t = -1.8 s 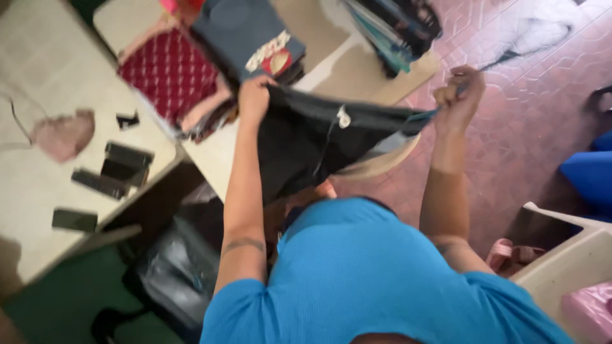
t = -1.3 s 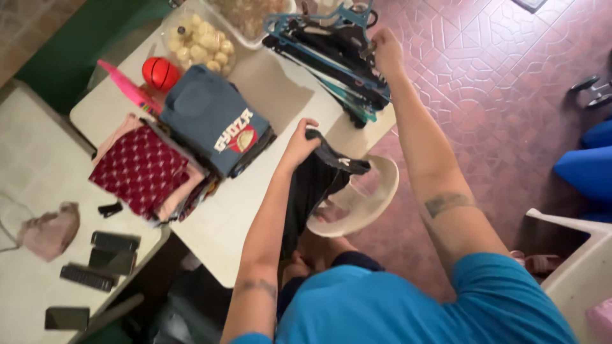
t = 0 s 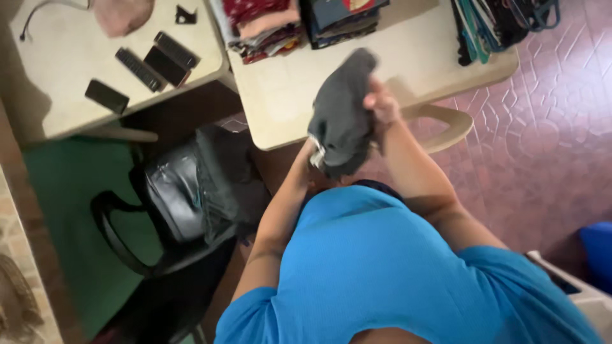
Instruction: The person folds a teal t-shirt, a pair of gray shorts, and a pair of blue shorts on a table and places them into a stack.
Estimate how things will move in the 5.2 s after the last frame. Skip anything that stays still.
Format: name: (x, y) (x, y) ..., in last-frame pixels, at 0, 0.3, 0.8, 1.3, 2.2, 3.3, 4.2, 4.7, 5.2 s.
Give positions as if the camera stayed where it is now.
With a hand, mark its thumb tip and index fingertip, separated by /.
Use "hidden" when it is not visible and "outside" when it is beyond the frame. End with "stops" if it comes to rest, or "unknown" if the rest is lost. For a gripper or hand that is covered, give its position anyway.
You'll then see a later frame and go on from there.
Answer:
gray shorts with white drawstring: (342, 115) (309, 128) (293, 160) (307, 82) (314, 124) (301, 113) (325, 92) (307, 116) (303, 135)
left hand: (317, 119)/(321, 106) (267, 119)/(284, 103) (217, 156)/(227, 142) (209, 127)/(200, 114) (185, 124)/(176, 118) (283, 133)/(288, 125) (281, 134)/(289, 125) (305, 121)/(311, 109) (309, 123)/(315, 108)
right hand: (370, 86)/(353, 67) (340, 143)/(336, 124) (381, 138)/(380, 133) (427, 70)/(429, 66) (454, 84)/(456, 70) (310, 121)/(308, 91) (359, 80)/(351, 57) (323, 130)/(331, 100) (340, 138)/(309, 121)

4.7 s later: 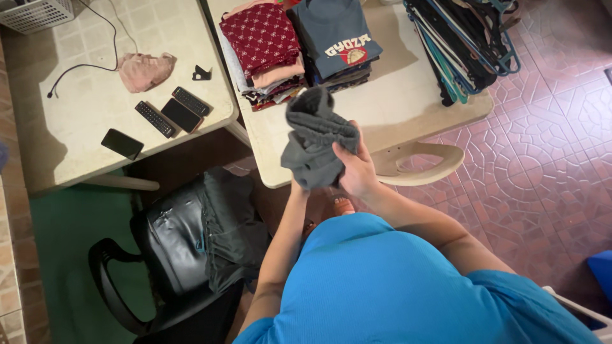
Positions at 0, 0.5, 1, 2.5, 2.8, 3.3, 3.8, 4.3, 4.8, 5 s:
gray shorts with white drawstring: (318, 139) (318, 152) (344, 152) (333, 142) (345, 126) (340, 131) (318, 147) (350, 134) (341, 139) (351, 151)
left hand: (316, 145)/(321, 136) (321, 146)/(325, 133) (319, 153)/(323, 140) (269, 140)/(268, 123) (319, 149)/(292, 93) (288, 115)/(287, 91) (247, 158)/(246, 155) (282, 153)/(290, 149) (248, 153)/(235, 154) (247, 158)/(240, 161)
right hand: (336, 147)/(341, 122) (355, 146)/(326, 135) (380, 175)/(393, 141) (382, 112)/(376, 103) (374, 119)/(373, 111) (400, 114)/(398, 76) (335, 133)/(325, 109) (378, 118)/(369, 89) (431, 124)/(430, 96) (440, 129)/(440, 102)

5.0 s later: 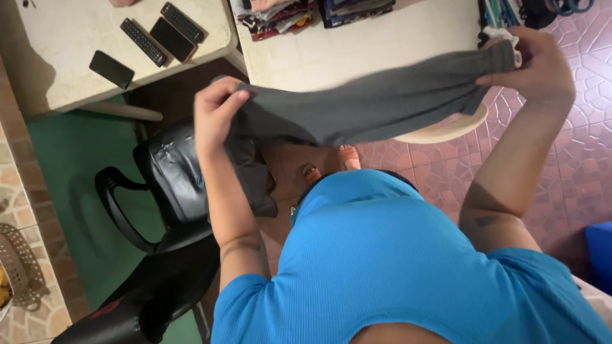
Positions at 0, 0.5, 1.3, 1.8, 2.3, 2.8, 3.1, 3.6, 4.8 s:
gray shorts with white drawstring: (368, 100) (353, 36) (350, 80) (356, 78) (355, 80) (347, 86) (348, 85) (346, 83) (367, 89)
left hand: (248, 97)/(241, 100) (250, 96)/(255, 83) (287, 105)/(289, 99) (285, 100)/(279, 97) (269, 105)/(269, 103) (264, 109)/(258, 114) (270, 113)/(257, 111) (268, 119)/(260, 121) (350, 122)/(339, 104)
right hand: (478, 83)/(486, 48) (445, 48)/(457, 24) (328, 132)/(330, 106) (330, 97)/(333, 96) (330, 105)/(337, 100) (329, 122)/(320, 109) (326, 113)/(330, 101) (324, 118)/(319, 111) (322, 94)/(317, 82)

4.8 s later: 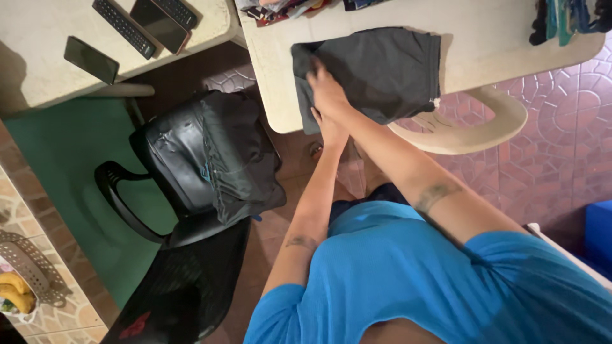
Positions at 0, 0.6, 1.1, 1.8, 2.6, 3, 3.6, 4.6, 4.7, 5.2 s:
gray shorts with white drawstring: (368, 76) (363, 75) (360, 74) (359, 70) (358, 86) (350, 92) (351, 99) (390, 18) outside outside
left hand: (349, 114)/(336, 95) (339, 112)/(334, 112) (341, 121)/(338, 110) (313, 108)/(293, 107) (371, 126)/(366, 93) (340, 96)/(312, 85) (326, 68)/(329, 65) (342, 65)/(350, 33) (345, 13)/outside outside
right hand: (317, 86)/(310, 72) (320, 85)/(337, 49) (333, 92)/(320, 62) (324, 99)/(325, 81) (385, 91)/(376, 93) (367, 105)/(383, 98) (371, 107)/(364, 107) (428, 43)/(418, 34) outside outside

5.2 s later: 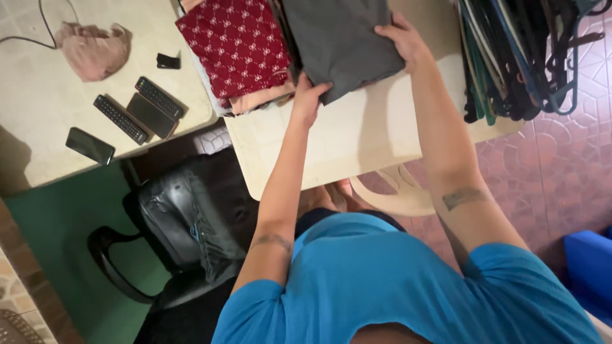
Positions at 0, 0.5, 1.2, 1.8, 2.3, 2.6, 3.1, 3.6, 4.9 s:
gray shorts with white drawstring: (342, 43) (343, 33) (359, 81) stops
dark gray shorts: (220, 215) (220, 215) (220, 215) (220, 215) (237, 227) (240, 231) (224, 228) (250, 227) (421, 239)
blue plastic hanger: (195, 232) (195, 232) (195, 232) (195, 232) (213, 253) (215, 257) (192, 264) (182, 233) (482, 295)
left hand: (328, 86)/(315, 61) (372, 13)/outside (294, 199)/(285, 185) (230, 260)/(212, 275) (234, 269)/(233, 270) (235, 269)/(234, 271) (221, 267)/(216, 264) (203, 250)/(185, 247) (413, 205)/(417, 194)
right hand: (377, 30)/(377, 17) (325, 87)/(349, 46) (302, 205)/(294, 194) (264, 248)/(259, 243) (260, 252)/(258, 247) (260, 246)/(257, 242) (231, 252)/(231, 244) (197, 226)/(193, 218) (490, 267)/(496, 251)

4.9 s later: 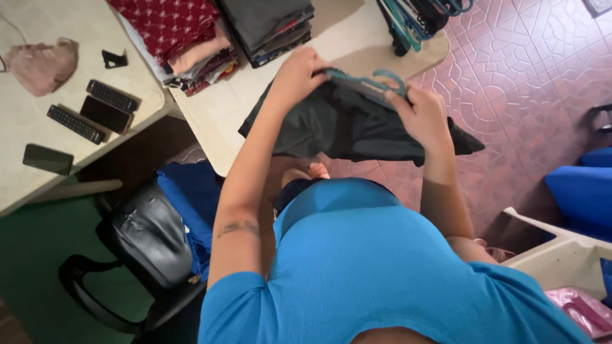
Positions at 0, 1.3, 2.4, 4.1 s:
dark gray shorts: (349, 124) (344, 81) (321, 81) (228, 171)
blue plastic hanger: (368, 84) outside outside outside
left hand: (326, 79)/(327, 68) (359, 23)/(369, 8) (390, 74)/(395, 65) (227, 180)/(226, 176)
right hand: (390, 94)/(392, 83) outside (314, 80)/(309, 86) (241, 155)/(241, 159)

